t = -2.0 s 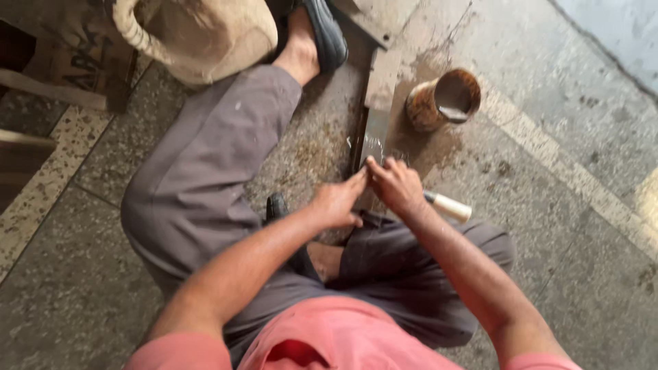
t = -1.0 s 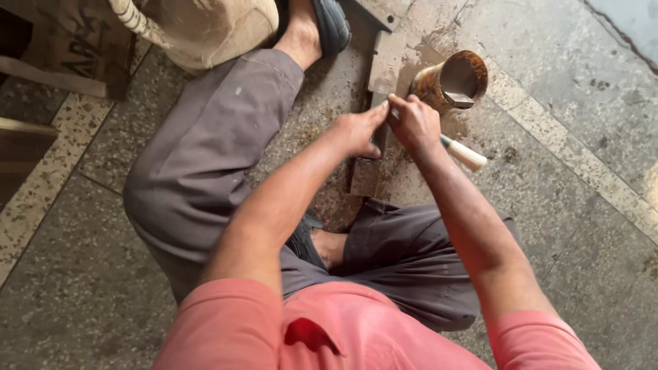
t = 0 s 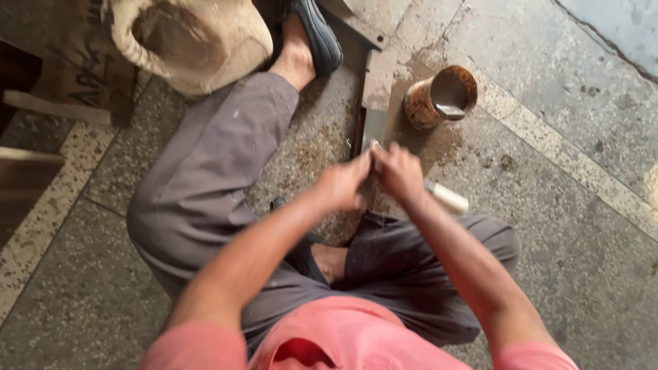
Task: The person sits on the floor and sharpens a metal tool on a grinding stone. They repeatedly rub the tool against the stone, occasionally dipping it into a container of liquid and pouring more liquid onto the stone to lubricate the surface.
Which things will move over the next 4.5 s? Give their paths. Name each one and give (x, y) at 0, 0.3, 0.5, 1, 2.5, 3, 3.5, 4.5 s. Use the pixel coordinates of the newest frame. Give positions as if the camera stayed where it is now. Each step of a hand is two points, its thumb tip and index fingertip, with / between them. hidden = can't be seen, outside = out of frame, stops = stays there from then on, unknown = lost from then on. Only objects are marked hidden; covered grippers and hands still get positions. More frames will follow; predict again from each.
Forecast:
metal chisel with a cream handle: (430, 187) (438, 150) (428, 202) (434, 177) (427, 191) (441, 157) (431, 169) (407, 206)
left hand: (359, 205)/(365, 149) (369, 180)/(374, 126) (365, 209)/(372, 150) (365, 195)/(373, 141) (358, 211)/(362, 151) (362, 195)/(364, 139) (364, 192)/(379, 137) (358, 215)/(369, 158)
right hand: (374, 159)/(372, 139) (383, 140)/(381, 123) (379, 164)/(376, 145) (377, 158)/(379, 141) (376, 162)/(369, 139) (372, 149)/(372, 130) (378, 152)/(381, 140) (361, 167)/(363, 148)

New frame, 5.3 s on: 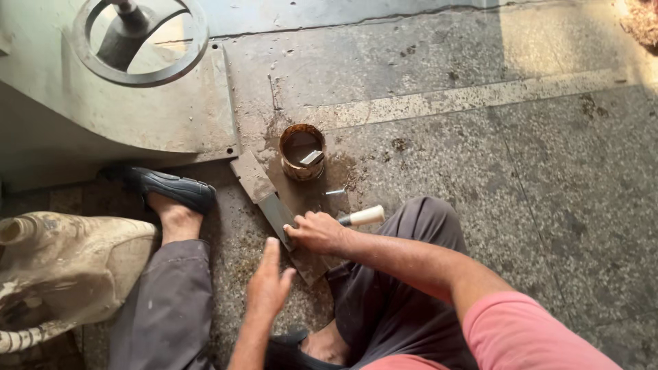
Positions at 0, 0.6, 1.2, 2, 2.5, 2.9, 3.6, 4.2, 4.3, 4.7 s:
metal chisel with a cream handle: (344, 221) (327, 203) (340, 212) (321, 193) (331, 210) (343, 208) (326, 188) (344, 199) (329, 180) (329, 179)
left hand: (288, 248)/(270, 213) (291, 253)/(275, 220) (304, 260)/(276, 224) (291, 225)/(266, 186) (299, 251)/(269, 216) (310, 262)/(277, 228) (297, 252)/(269, 213) (311, 258)/(279, 218) (306, 248)/(276, 209) (308, 246)/(274, 210)
right hand: (293, 221)/(281, 210) (286, 221)/(275, 210) (296, 227)/(277, 216) (281, 209)/(278, 199) (289, 223)/(279, 213) (294, 226)/(276, 215) (283, 214)/(277, 202) (295, 221)/(278, 210) (290, 211)/(282, 202) (290, 210)/(281, 200)

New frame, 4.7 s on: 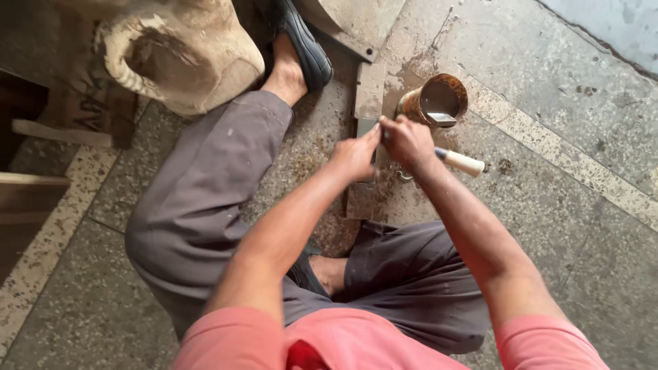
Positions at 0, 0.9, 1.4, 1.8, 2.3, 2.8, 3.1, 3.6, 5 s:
metal chisel with a cream handle: (440, 153) (434, 150) (437, 174) (436, 174) (436, 183) (437, 142) (439, 181) (444, 152) (443, 169)
left hand: (372, 189)/(372, 137) (372, 188)/(370, 133) (369, 208)/(366, 152) (370, 207)/(366, 152) (365, 202)/(363, 148) (374, 185)/(366, 129) (372, 203)/(366, 148) (378, 191)/(375, 137) (374, 199)/(373, 141)
right hand: (381, 147)/(381, 132) (378, 145)/(378, 130) (378, 151)/(372, 135) (379, 155)/(375, 138) (377, 158)/(371, 142) (377, 141)/(375, 128) (381, 154)/(373, 134) (384, 147)/(382, 129) (384, 148)/(381, 132)

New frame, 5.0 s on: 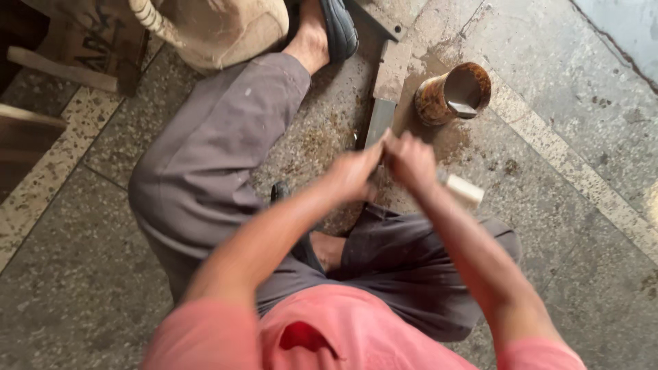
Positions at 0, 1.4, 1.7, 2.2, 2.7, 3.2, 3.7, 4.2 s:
metal chisel with a cream handle: (442, 178) (439, 166) (463, 187) (494, 143) (448, 156) (438, 181) (442, 164) (439, 140)
left hand: (369, 197)/(379, 138) (367, 186)/(373, 133) (384, 141)/(379, 108) (368, 158)/(353, 115) (354, 156)/(354, 145) (364, 185)/(375, 145) (360, 179)/(374, 136) (357, 166)/(375, 117)
right hand: (388, 148)/(387, 132) (382, 148)/(384, 127) (421, 123)/(433, 105) (447, 119)/(454, 110) (393, 140)/(394, 119) (380, 156)/(377, 137) (385, 144)/(383, 127) (383, 129)/(384, 113)

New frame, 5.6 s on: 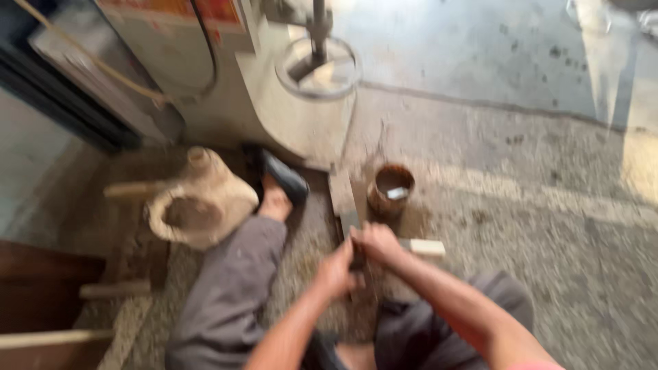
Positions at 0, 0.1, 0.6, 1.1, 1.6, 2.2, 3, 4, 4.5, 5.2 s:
metal chisel with a cream handle: (405, 245) (409, 263) (408, 258) (403, 246) (403, 252) (412, 277) (413, 288) (402, 238) (404, 250) (406, 249)
left hand: (364, 285)/(349, 237) (363, 293)/(348, 244) (359, 294)/(346, 246) (364, 296)/(350, 252) (366, 294)/(351, 250) (370, 315)/(348, 266) (370, 323)/(347, 270) (364, 292)/(346, 247) (364, 303)/(347, 259) (370, 304)/(348, 257)
right hand: (362, 248)/(355, 234) (360, 255)/(351, 239) (358, 259)/(352, 244) (357, 264)/(353, 249) (361, 263)/(356, 248) (365, 278)/(353, 263) (362, 283)/(352, 268) (355, 255)/(354, 242) (359, 259)/(352, 246) (359, 268)/(354, 254)

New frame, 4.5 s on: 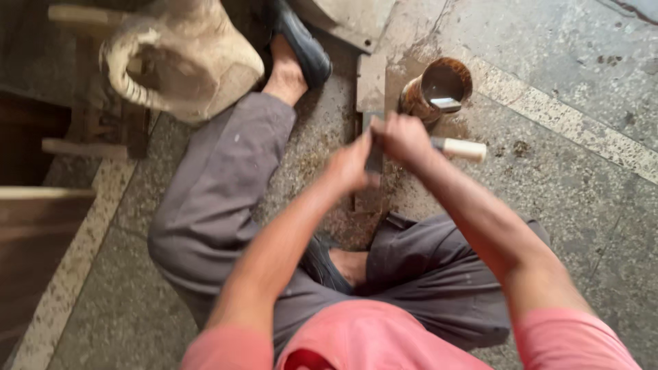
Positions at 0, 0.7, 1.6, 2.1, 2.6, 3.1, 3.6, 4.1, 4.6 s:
metal chisel with a cream handle: (438, 144) (441, 144) (444, 135) (439, 157) (443, 181) (444, 164) (440, 136) (438, 148) (443, 158)
left hand: (375, 192)/(366, 139) (382, 194)/(368, 138) (382, 187)/(375, 132) (380, 199)/(372, 141) (380, 207)/(368, 149) (381, 201)/(368, 144) (383, 190)/(368, 132) (379, 191)/(364, 134) (379, 205)/(368, 144)
right hand: (380, 143)/(375, 125) (377, 152)/(375, 135) (378, 142)/(378, 124) (383, 155)/(379, 134) (385, 164)/(379, 147) (379, 160)/(373, 137) (379, 143)/(378, 124) (378, 142)/(377, 120) (384, 148)/(380, 128)

